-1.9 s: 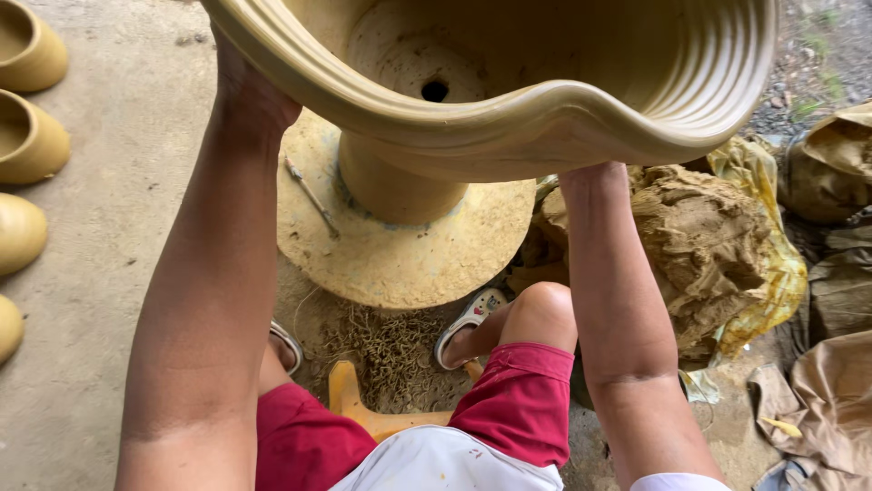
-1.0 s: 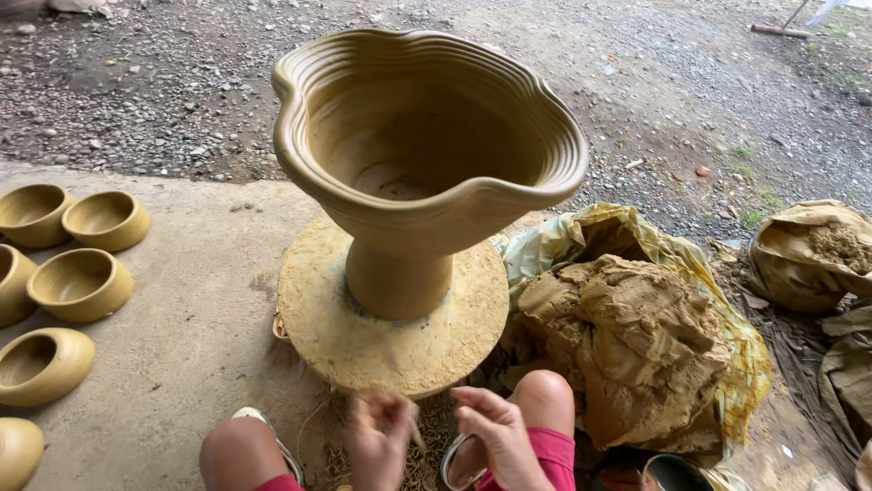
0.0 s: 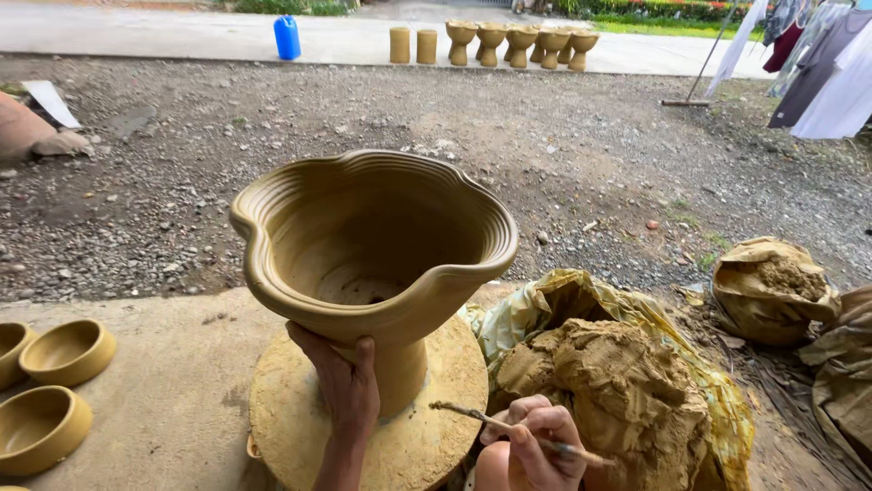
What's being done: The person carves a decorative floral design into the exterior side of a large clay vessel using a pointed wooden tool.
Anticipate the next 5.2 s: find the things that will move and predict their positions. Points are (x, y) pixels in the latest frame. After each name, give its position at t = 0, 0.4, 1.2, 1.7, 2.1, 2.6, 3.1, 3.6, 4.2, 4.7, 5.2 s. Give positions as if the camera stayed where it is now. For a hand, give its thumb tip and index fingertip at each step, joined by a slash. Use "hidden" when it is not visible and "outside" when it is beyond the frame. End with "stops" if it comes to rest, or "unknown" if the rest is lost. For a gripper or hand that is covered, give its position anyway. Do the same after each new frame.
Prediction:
large wavy-rimmed clay vessel: (371, 259) (369, 252) (369, 252) (369, 249) (348, 257) (348, 257) (348, 257) (352, 253) (362, 248) stops
pointed wooden carving tool: (518, 431) (466, 432) outside (337, 435) (334, 409) (332, 398) (346, 388) (370, 382) (444, 379) (457, 379) (440, 446)
left hand: (373, 336)/(292, 321) (352, 359)/(315, 346) (372, 468)/(392, 463) (370, 488)/(312, 453) (371, 486)/(314, 452) (368, 484)/(312, 451) (366, 485)/(310, 450) (336, 346)/(250, 286) (346, 344)/(257, 291) (351, 343)/(260, 293) (365, 389)/(371, 384)
right hand: (520, 431)/(522, 425) (488, 469)/(483, 457) outside/(417, 486) (352, 383)/(360, 385) (351, 359)/(357, 364) (350, 355)/(354, 359) (367, 358)/(369, 364) (386, 359)/(387, 362) (441, 352)/(436, 350) (453, 345)/(449, 345) (421, 420)/(419, 419)

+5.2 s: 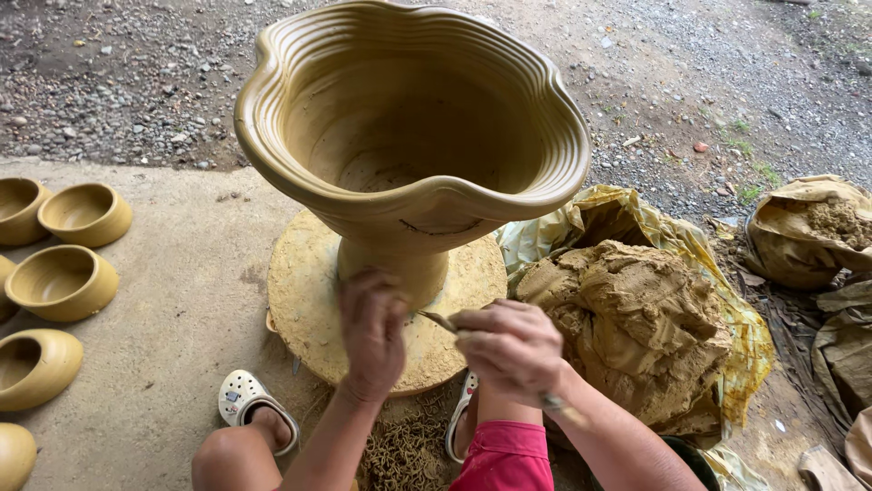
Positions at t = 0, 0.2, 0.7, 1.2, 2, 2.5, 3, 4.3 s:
pointed wooden carving tool: (497, 366) (513, 319) (507, 314) (503, 318) (492, 367) (516, 316) (495, 291) (528, 322)
left hand: (402, 298)/(405, 293) (353, 280)/(362, 282) (374, 286)/(370, 274) (412, 313)/(398, 320) (409, 304)/(391, 305) (432, 238)/(417, 228) (375, 259)/(350, 242) (405, 269)/(334, 239)
right hand: (463, 335)/(462, 334) (481, 282)/(491, 281) (477, 271)/(479, 271) (471, 277)/(479, 278) (446, 325)/(451, 327) (481, 280)/(493, 276) (457, 262)/(464, 256) (482, 281)/(488, 278)

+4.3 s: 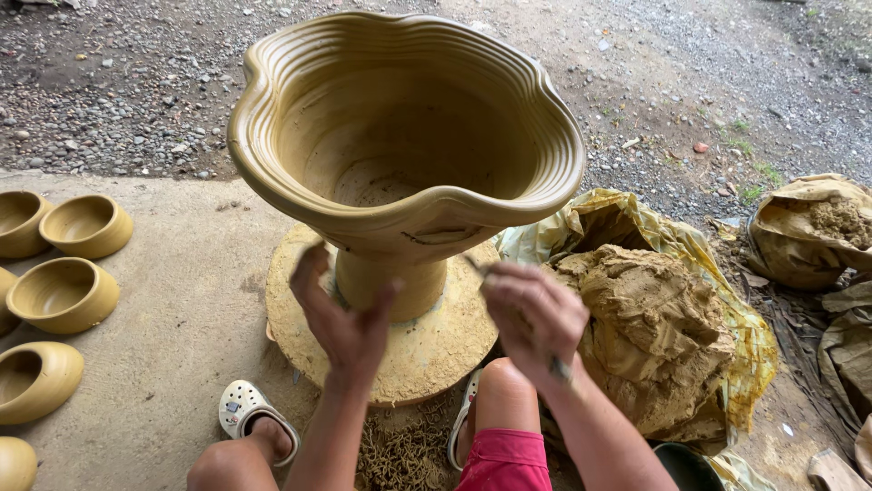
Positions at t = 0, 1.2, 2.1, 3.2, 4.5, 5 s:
pointed wooden carving tool: (525, 327) (475, 309) (472, 317) (460, 315) (453, 311) (482, 308)
left hand: (400, 275)/(327, 246) (413, 264)/(291, 218) (419, 262)/(297, 220) (388, 258)/(270, 221) (396, 256)/(286, 211) (416, 255)/(289, 212)
right hand: (477, 286)/(483, 284) (467, 268)/(477, 274) (454, 270)/(463, 278) (449, 285)/(460, 288) (440, 287)/(446, 288) (468, 282)/(477, 283)

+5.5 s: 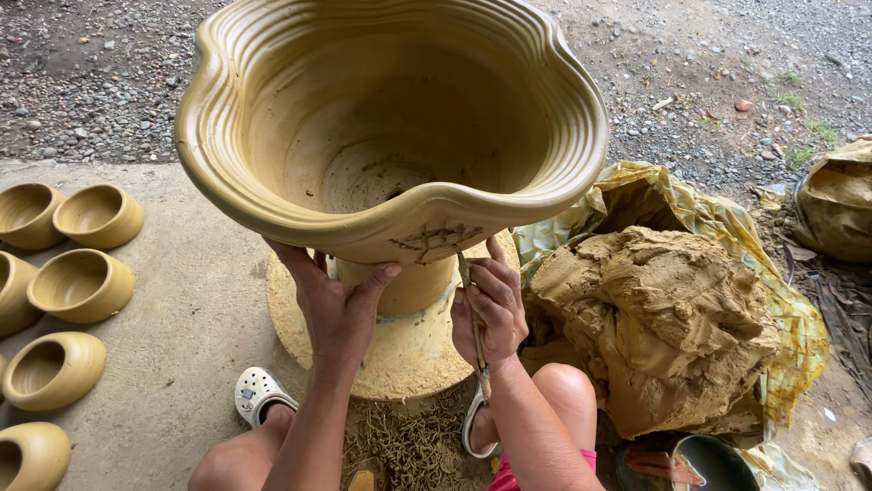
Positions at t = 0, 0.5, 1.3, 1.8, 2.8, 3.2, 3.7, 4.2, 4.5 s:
large wavy-rimmed clay vessel: (391, 134) (391, 137) (381, 137) (382, 141) (380, 139) (372, 137) stops
pointed wooden carving tool: (474, 325) (452, 327) (468, 330) (482, 323) (472, 326) (489, 321) (490, 353) (479, 339) (481, 336)
left hand: (400, 269)/(260, 219) (398, 271)/(266, 219) (399, 269)/(270, 231) (380, 271)/(257, 224) (362, 276)/(259, 208) (349, 269)/(241, 210) (232, 408)/(130, 390) (272, 369)/(173, 320) (338, 260)/(229, 183)
right hand: (460, 286)/(468, 289) (441, 294)/(451, 301) (449, 292)/(458, 300) (467, 293)/(465, 297) (455, 293)/(463, 303) (476, 292)/(482, 294) (468, 324)/(485, 324) (449, 291)/(458, 295) (454, 287)/(457, 293)

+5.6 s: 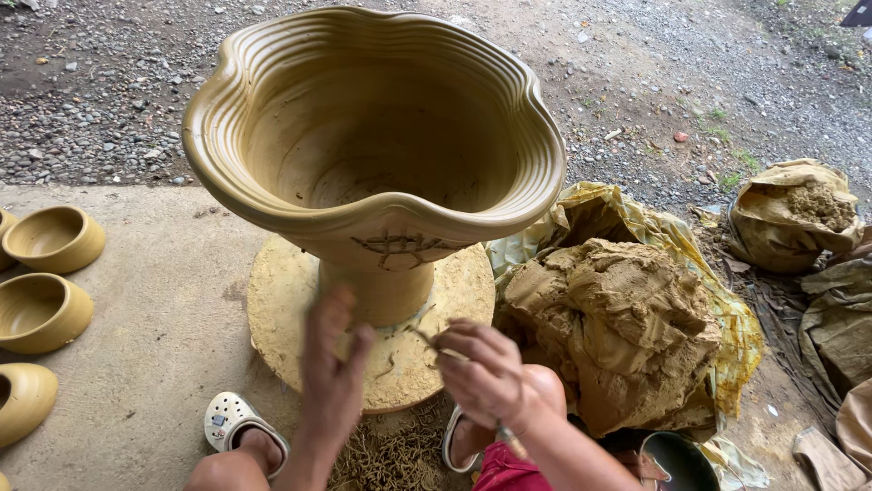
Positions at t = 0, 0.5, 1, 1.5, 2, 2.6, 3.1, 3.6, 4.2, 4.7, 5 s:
large wavy-rimmed clay vessel: (375, 145) (375, 145) (397, 140) (396, 135) (392, 133) (401, 134) (403, 132) (405, 130) (405, 131) (403, 125) (399, 126)
pointed wooden carving tool: (470, 389) (455, 348) (460, 326) (449, 320) (438, 324) (443, 320) (474, 323) (481, 305) (453, 328) (500, 306) (478, 311)
round pottery wheel: (371, 316) (371, 316) (385, 302) (394, 291) (399, 292) (416, 285) stops
left hand: (367, 328)/(345, 287) (329, 271)/(237, 239) (351, 251)/(241, 203) (373, 255)/(278, 203) (379, 252)/(268, 208) (388, 254)/(282, 214) (390, 255)/(278, 214) (398, 255)/(285, 213) (400, 253)/(285, 221) (410, 252)/(295, 222) (389, 249)/(263, 212)
right hand: (431, 357)/(433, 358) (430, 306)/(441, 307) (443, 285)/(455, 289) (436, 286)/(450, 288) (426, 289)/(439, 290) (431, 287)/(444, 289) (450, 288)/(461, 294) (466, 269)/(480, 270) (436, 290)/(443, 295) (482, 261)/(492, 261) (466, 265)/(477, 267)

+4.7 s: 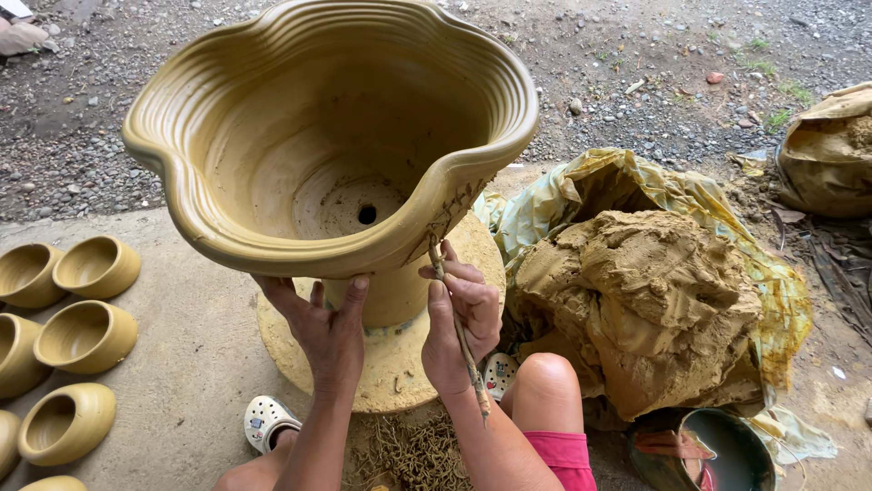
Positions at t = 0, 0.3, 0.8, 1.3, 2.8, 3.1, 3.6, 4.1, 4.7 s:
pointed wooden carving tool: (459, 333) (445, 335) (406, 366) (489, 325) (444, 353) (443, 344) (449, 340) (453, 343) (440, 356)
round pottery wheel: (380, 312) (380, 314) (377, 314) (377, 314) (377, 314) (377, 314) (367, 320) (363, 327) (363, 327)
left hand: (366, 280)/(249, 261) (344, 279)/(215, 255) (354, 275)/(239, 255) (356, 273)/(236, 256) (367, 301)/(281, 271) (361, 304)/(274, 272) (352, 305)/(263, 274) (343, 307)/(257, 279) (323, 297)/(239, 269)
right hand: (438, 284)/(447, 284) (429, 286)/(440, 287) (386, 303)/(391, 312) (468, 285)/(473, 291) (417, 305)/(419, 299) (413, 293)/(411, 290) (425, 296)/(431, 291) (426, 298)/(429, 294) (418, 312)/(417, 310)

